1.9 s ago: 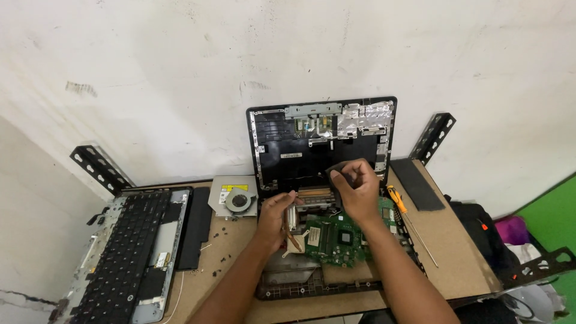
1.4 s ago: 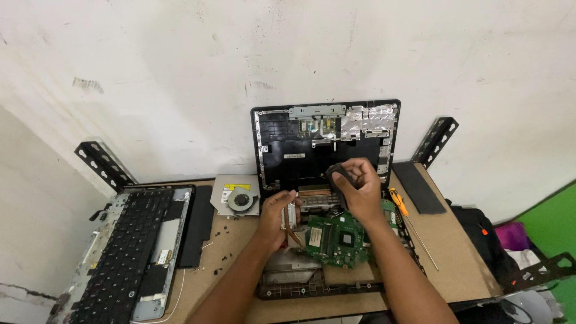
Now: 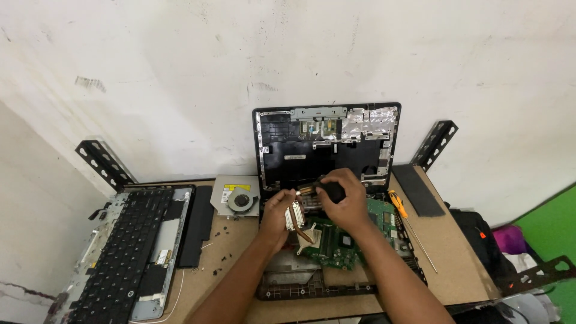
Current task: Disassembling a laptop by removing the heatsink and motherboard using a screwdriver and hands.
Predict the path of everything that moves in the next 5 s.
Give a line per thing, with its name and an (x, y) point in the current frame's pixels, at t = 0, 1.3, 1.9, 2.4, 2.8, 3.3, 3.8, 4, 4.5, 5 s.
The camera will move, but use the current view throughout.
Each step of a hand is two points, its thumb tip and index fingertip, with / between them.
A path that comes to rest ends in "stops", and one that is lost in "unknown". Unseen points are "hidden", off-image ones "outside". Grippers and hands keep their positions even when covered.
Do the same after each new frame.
small flexible dark sandpaper piece: (332, 191) (330, 186) (340, 180) (325, 194) (325, 193) (326, 192) (326, 192) (333, 187) (332, 190) (323, 197)
right hand: (318, 185)/(322, 182) (317, 188)/(317, 175) (329, 181)/(343, 172) (315, 193)/(315, 178) (316, 193)/(317, 182) (318, 192)/(318, 181) (316, 192)/(317, 181) (324, 187)/(327, 177) (323, 190)/(323, 183) (313, 195)/(312, 185)

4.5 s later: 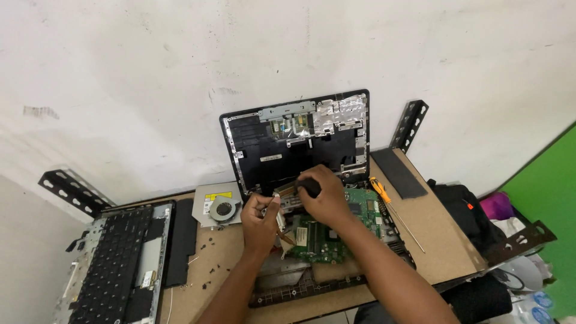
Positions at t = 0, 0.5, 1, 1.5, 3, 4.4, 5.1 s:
small flexible dark sandpaper piece: (310, 186) (299, 195) (312, 182) (302, 190) (319, 202) (306, 194) (301, 192)
left hand: (273, 198)/(275, 201) (273, 199)/(274, 204) (270, 195)/(270, 202) (273, 194)/(272, 202) (285, 206)/(283, 211) (284, 203)/(294, 212) (279, 196)/(294, 220)
right hand: (301, 188)/(299, 180) (289, 195)/(287, 185) (301, 181)/(304, 172) (290, 191)/(292, 176) (305, 188)/(300, 188) (286, 197)/(280, 190) (284, 202)/(283, 182)

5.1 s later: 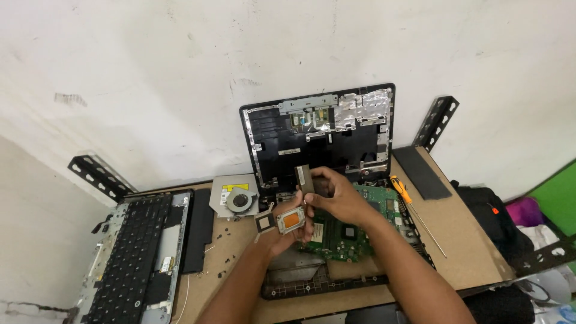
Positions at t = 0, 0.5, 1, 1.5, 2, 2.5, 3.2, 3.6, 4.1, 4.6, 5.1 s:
copper and silver laptop heatsink: (291, 220) (290, 217) (289, 214) (287, 212) (284, 215) (287, 216) (290, 211) (288, 210) (291, 213) (293, 185) (293, 191)
small flexible dark sandpaper piece: (321, 188) (328, 183) (311, 189) (319, 189) (304, 218) (306, 215) (314, 196) (307, 198) (312, 200) (333, 193) (328, 194)
left hand: (298, 191)/(312, 216) (295, 189)/(311, 212) (294, 188)/(308, 210) (293, 190)/(309, 207) (297, 198)/(316, 196) (300, 210)/(311, 202) (288, 186)/(303, 193) (284, 186)/(299, 186) (292, 188)/(306, 191) (245, 186)/(296, 187) (285, 188)/(296, 194)
right hand: (304, 198)/(303, 177) (321, 174)/(325, 167) (302, 191)/(297, 180) (304, 196)/(311, 175) (287, 221)/(281, 213) (292, 215)/(286, 211) (305, 198)/(307, 184) (300, 201)/(301, 187) (306, 195)/(307, 182) (325, 176)/(331, 166) (324, 183)/(328, 170)

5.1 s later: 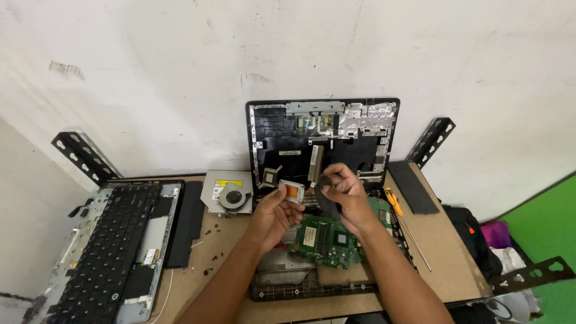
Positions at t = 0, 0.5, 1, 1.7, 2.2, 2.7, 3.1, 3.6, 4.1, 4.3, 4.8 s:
small flexible dark sandpaper piece: (327, 198) (331, 200) (331, 197) (324, 208) (324, 207) (325, 208) (327, 210) (326, 210) (329, 211) (325, 204) (324, 201)
left hand: (283, 187)/(293, 195) (280, 184)/(289, 190) (283, 185)/(289, 193) (291, 190)/(296, 202) (285, 183)/(291, 191) (283, 184)/(289, 192) (285, 184)/(291, 193) (287, 187)/(295, 194) (287, 187)/(297, 194) (288, 186)/(290, 193) (299, 192)/(302, 199)
right hand: (324, 187)/(329, 174) (325, 182)/(320, 178) (314, 183)/(312, 182) (311, 188)/(311, 189) (313, 185)/(312, 187) (308, 184)/(309, 186) (311, 184)/(309, 182) (312, 191)/(306, 184) (315, 187)/(311, 185) (313, 182)/(314, 181) (309, 181)/(316, 179)

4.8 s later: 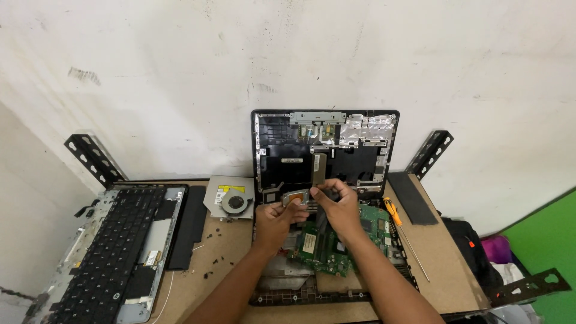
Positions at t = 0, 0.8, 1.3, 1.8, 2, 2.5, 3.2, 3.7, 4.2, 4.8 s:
copper and silver laptop heatsink: (296, 199) (297, 201) (298, 204) (298, 203) (297, 203) (298, 203) (299, 204) (308, 196) (308, 201) (304, 197)
left hand: (301, 199)/(303, 206) (307, 203)/(307, 214) (305, 203)/(300, 225) (302, 205)/(306, 210) (300, 204)/(305, 207) stops
right hand: (311, 188)/(317, 187) (314, 187)/(314, 189) (316, 188)/(317, 188) (317, 190)/(317, 187) (316, 190)/(315, 187) (315, 189)/(315, 188) (319, 190)/(318, 191) (327, 185)/(329, 186) (325, 185)/(324, 185) (331, 182)/(343, 171)

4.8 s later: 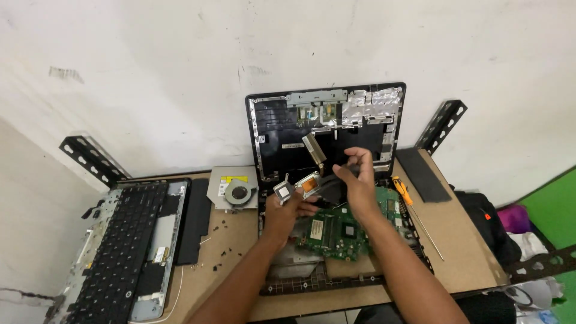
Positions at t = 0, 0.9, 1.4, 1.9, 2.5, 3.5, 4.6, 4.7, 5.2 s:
copper and silver laptop heatsink: (309, 184) (302, 178) (298, 179) (300, 182) (302, 182) (299, 178) (315, 185) (316, 185) (323, 180)
small flexible dark sandpaper piece: (332, 189) (311, 181) (314, 188) (313, 187) (317, 190) (332, 179) (320, 201) stops
left hand: (302, 188)/(310, 192) (296, 186)/(306, 190) (292, 186)/(303, 194) (293, 191)/(304, 194) (300, 194)/(296, 215) (286, 184)/(293, 190) (298, 189)/(304, 184) (298, 189)/(305, 183) (312, 195)/(306, 182)
right hand: (336, 166)/(348, 154) (316, 176)/(337, 183) (303, 189)/(311, 182) (309, 189)/(317, 187) (309, 189)/(314, 184) (337, 176)/(344, 171) (316, 180)/(312, 174) (317, 179)/(315, 174) (321, 171)/(324, 178)

